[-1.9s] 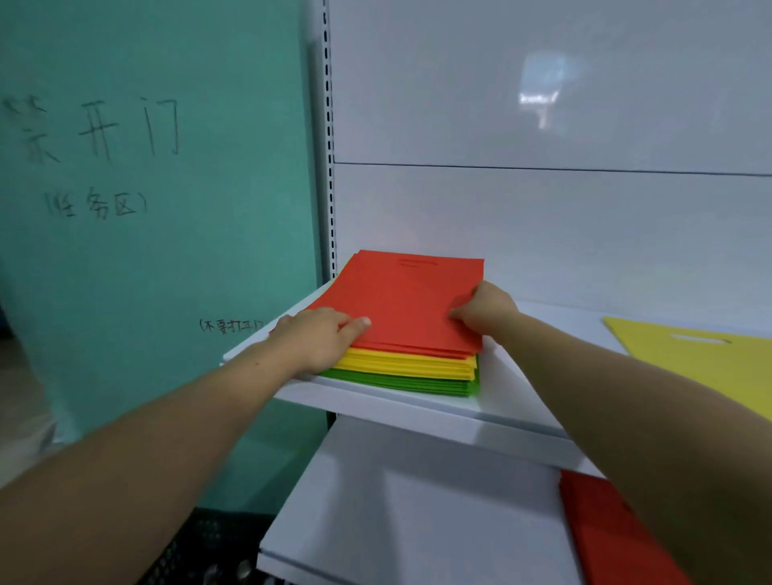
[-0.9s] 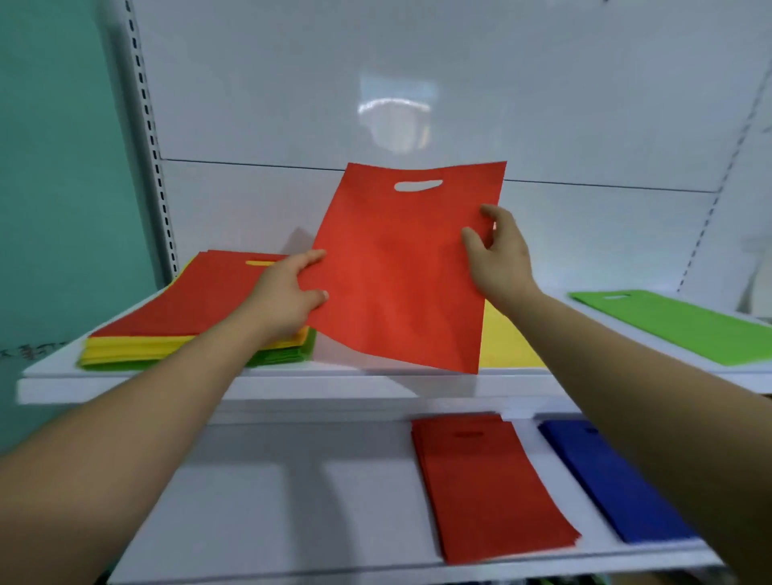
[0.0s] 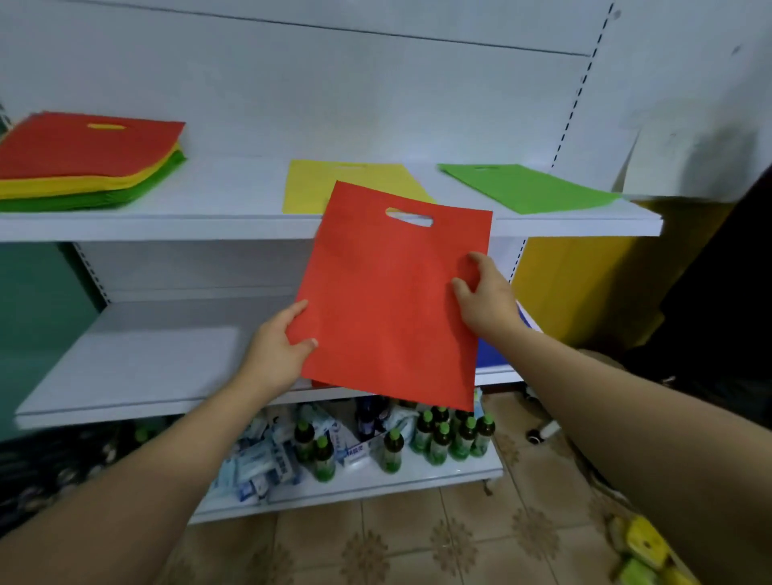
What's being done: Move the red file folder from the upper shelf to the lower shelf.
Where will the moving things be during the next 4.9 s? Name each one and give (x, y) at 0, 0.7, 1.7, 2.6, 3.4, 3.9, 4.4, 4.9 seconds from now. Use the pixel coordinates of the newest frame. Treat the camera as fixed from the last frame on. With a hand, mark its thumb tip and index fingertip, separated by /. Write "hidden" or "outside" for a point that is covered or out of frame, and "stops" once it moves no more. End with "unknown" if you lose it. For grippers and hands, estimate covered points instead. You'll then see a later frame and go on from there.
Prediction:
red flat bag with cut-out handle: (393, 296) (371, 361) (356, 345) (362, 340) stops
red flat bag with cut-out handle: (82, 145) (82, 145) (82, 145) (82, 145) (82, 145) (82, 145) (82, 145) (113, 167)
left hand: (313, 335)/(305, 293) (311, 399)/(298, 365) (347, 376)/(330, 357) (360, 362)/(343, 333) (205, 277)/(183, 226) (85, 205)/(52, 168) (17, 181)/outside (13, 173)/(6, 179)
right hand: (456, 276)/(471, 250) (424, 333)/(429, 315) (383, 333)/(395, 310) (405, 310)/(417, 295) (274, 172)/(294, 145) (162, 139)/(183, 127) (124, 145)/(160, 143) (153, 143)/(151, 120)

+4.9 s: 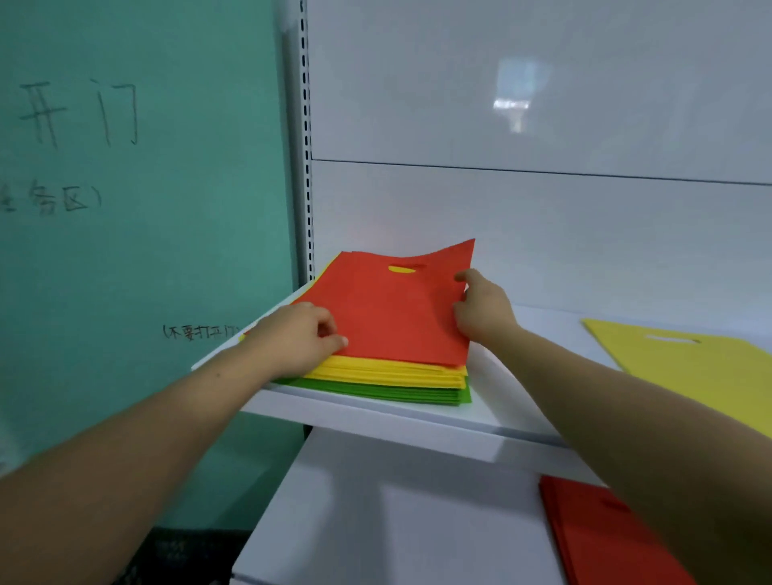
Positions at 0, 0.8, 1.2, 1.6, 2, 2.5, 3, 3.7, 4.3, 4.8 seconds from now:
red flat bag with cut-out handle: (386, 306) (540, 299) (610, 381) (673, 421) outside outside outside outside (605, 575) (607, 558)
left hand: (348, 336)/(335, 338) (482, 310)/(490, 270) (590, 407)/(593, 361) (688, 507)/(662, 432) outside outside outside outside outside outside
right hand: (463, 302)/(459, 275) (707, 299)/(697, 243) outside outside outside outside outside (740, 577)/(718, 544) outside/(690, 554) outside/(763, 578)

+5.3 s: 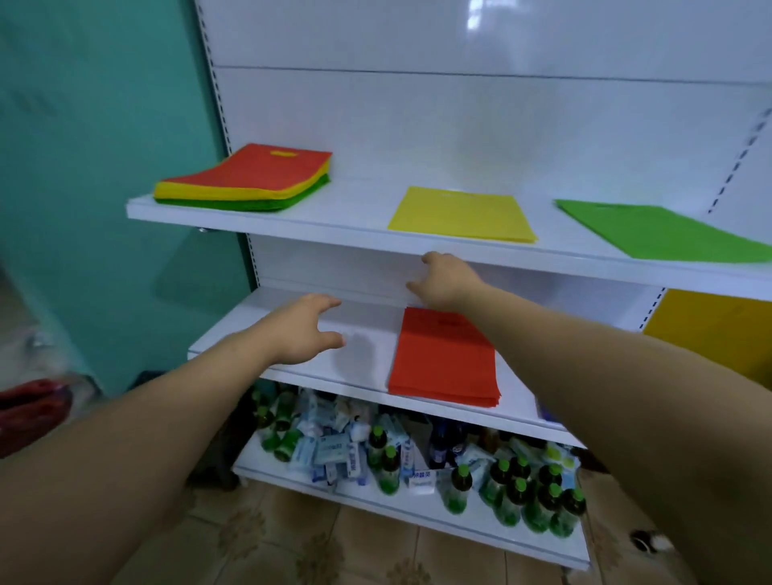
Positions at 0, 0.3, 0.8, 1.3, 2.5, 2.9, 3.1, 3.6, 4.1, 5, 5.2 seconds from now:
red flat bag with cut-out handle: (257, 168) (257, 168) (257, 168) (265, 177) (400, 139) (473, 170) (489, 175) (451, 250) (427, 373) (465, 360) (455, 362)
left hand: (347, 336)/(340, 295) (274, 277)/(263, 238) (225, 208)/(214, 181) (216, 175)/(210, 176) (318, 158)/(316, 146) (407, 195)/(405, 187) (411, 203)/(416, 181) (360, 257)/(367, 221) (333, 378)/(341, 343) (423, 355)/(422, 336) (417, 359)/(414, 342)
right hand: (407, 281)/(427, 259) (341, 213)/(361, 191) (289, 170)/(306, 162) (284, 168)/(314, 168) (438, 113)/(435, 79) (531, 120)/(529, 80) (563, 119)/(560, 77) (507, 222)/(531, 192) (477, 358)/(504, 333) (518, 337)/(525, 326) (502, 339)/(508, 328)

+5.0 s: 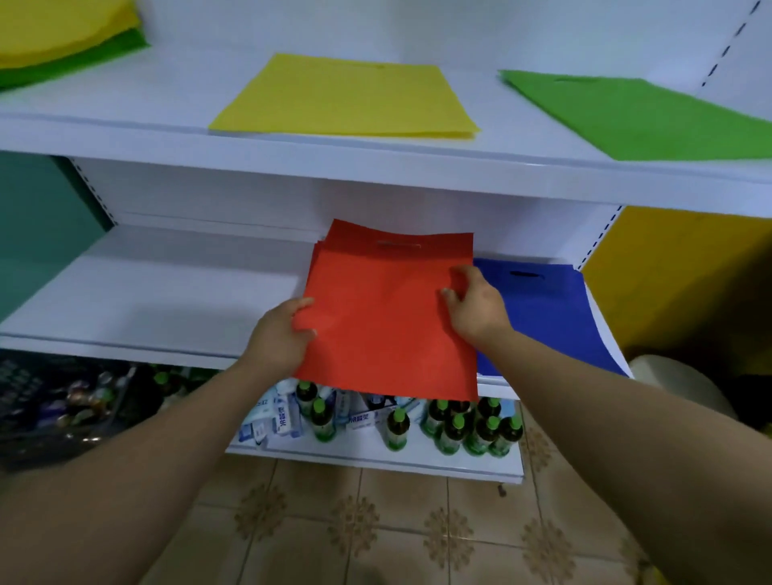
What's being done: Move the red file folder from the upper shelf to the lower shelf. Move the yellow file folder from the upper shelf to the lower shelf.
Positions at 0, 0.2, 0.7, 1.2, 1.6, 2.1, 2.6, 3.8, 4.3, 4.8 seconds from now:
red flat bag with cut-out handle: (388, 311) (380, 310) (370, 310) (367, 307) (370, 299) stops
yellow flat bag with cut-out handle: (54, 27) (54, 27) (54, 27) (54, 27) (54, 27) (54, 27) (54, 27) (108, 81) (100, 73) outside
left hand: (312, 327)/(312, 296) (314, 325)/(312, 300) (342, 345)/(319, 304) (340, 355)/(321, 317) (331, 337)/(321, 295) (146, 354)/(151, 266) outside outside outside outside
right hand: (445, 287)/(456, 268) (429, 285)/(438, 269) (405, 285)/(423, 271) (394, 299)/(414, 285) (401, 283)/(424, 267) (285, 234)/(343, 184) (2, 16)/outside (59, 31)/(101, 11) outside outside

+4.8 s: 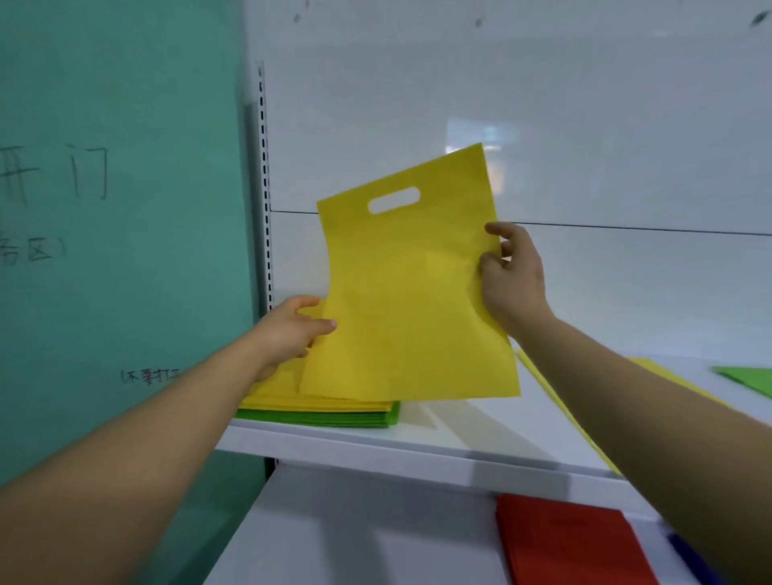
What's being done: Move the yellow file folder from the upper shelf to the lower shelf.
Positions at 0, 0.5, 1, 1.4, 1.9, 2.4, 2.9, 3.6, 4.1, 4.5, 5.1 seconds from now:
yellow flat bag with cut-out handle: (413, 287) (557, 326) (626, 375) (610, 387) (598, 406) (587, 404) (586, 380) stops
yellow flat bag with cut-out handle: (283, 384) (283, 384) (283, 384) (283, 384) (283, 384) (283, 384) (283, 384) (283, 384) (335, 351) (334, 346) (348, 289)
left hand: (337, 322)/(323, 300) (497, 348)/(500, 321) (587, 409)/(568, 361) (628, 419)/(584, 371) outside/(629, 416) (695, 480)/(610, 420) (548, 401)/(505, 366) (287, 368)/(270, 353) (281, 375)/(267, 352) (285, 379)/(264, 354) (257, 342)/(254, 314)
right hand: (492, 253)/(485, 222) (720, 284)/(715, 248) outside (752, 365)/(738, 352) (695, 389)/(688, 372) (697, 400)/(685, 397) (601, 349)/(595, 333) (370, 329)/(388, 318) (378, 338)/(403, 318) (396, 327)/(396, 303) (424, 242)/(423, 222)

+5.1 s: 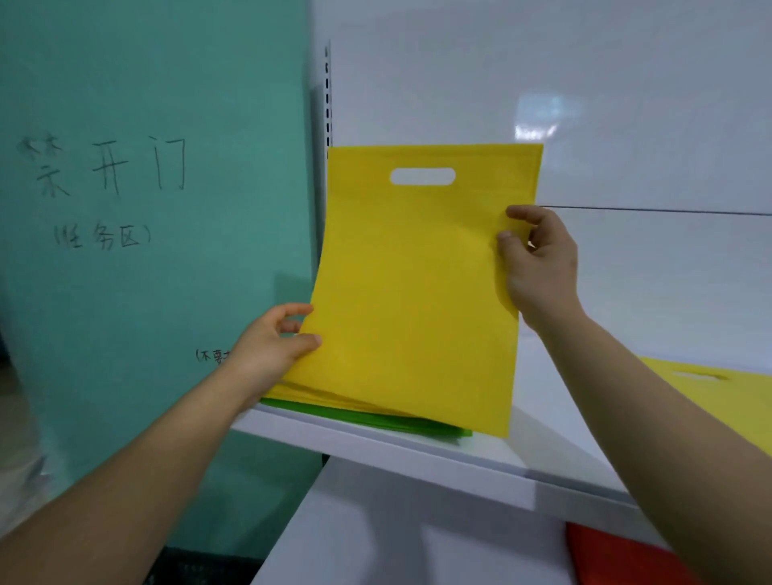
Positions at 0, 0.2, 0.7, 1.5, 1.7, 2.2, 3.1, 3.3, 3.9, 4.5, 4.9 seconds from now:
yellow flat bag with cut-out handle: (416, 283) (446, 295) (638, 357) outside (770, 447) (737, 426) stops
yellow flat bag with cut-out handle: (308, 392) (308, 392) (308, 392) (308, 392) (308, 392) (308, 392) (308, 392) (367, 352) (365, 349) (348, 298) (559, 333)
left hand: (321, 336)/(317, 306) (340, 330)/(345, 293) (512, 364)/(510, 322) outside/(720, 445) outside/(728, 460) (706, 457)/(655, 408) (328, 361)/(315, 338) (330, 371)/(321, 351) (336, 370)/(328, 355) (348, 334)/(343, 304) (455, 340)/(452, 297)
right hand: (504, 233)/(506, 209) (551, 240)/(554, 212) (771, 332)/outside outside outside (755, 372)/(745, 353) (435, 337)/(465, 329) (439, 343)/(468, 337) (465, 336)/(471, 311) (517, 275)/(511, 228) (671, 287)/(694, 250)

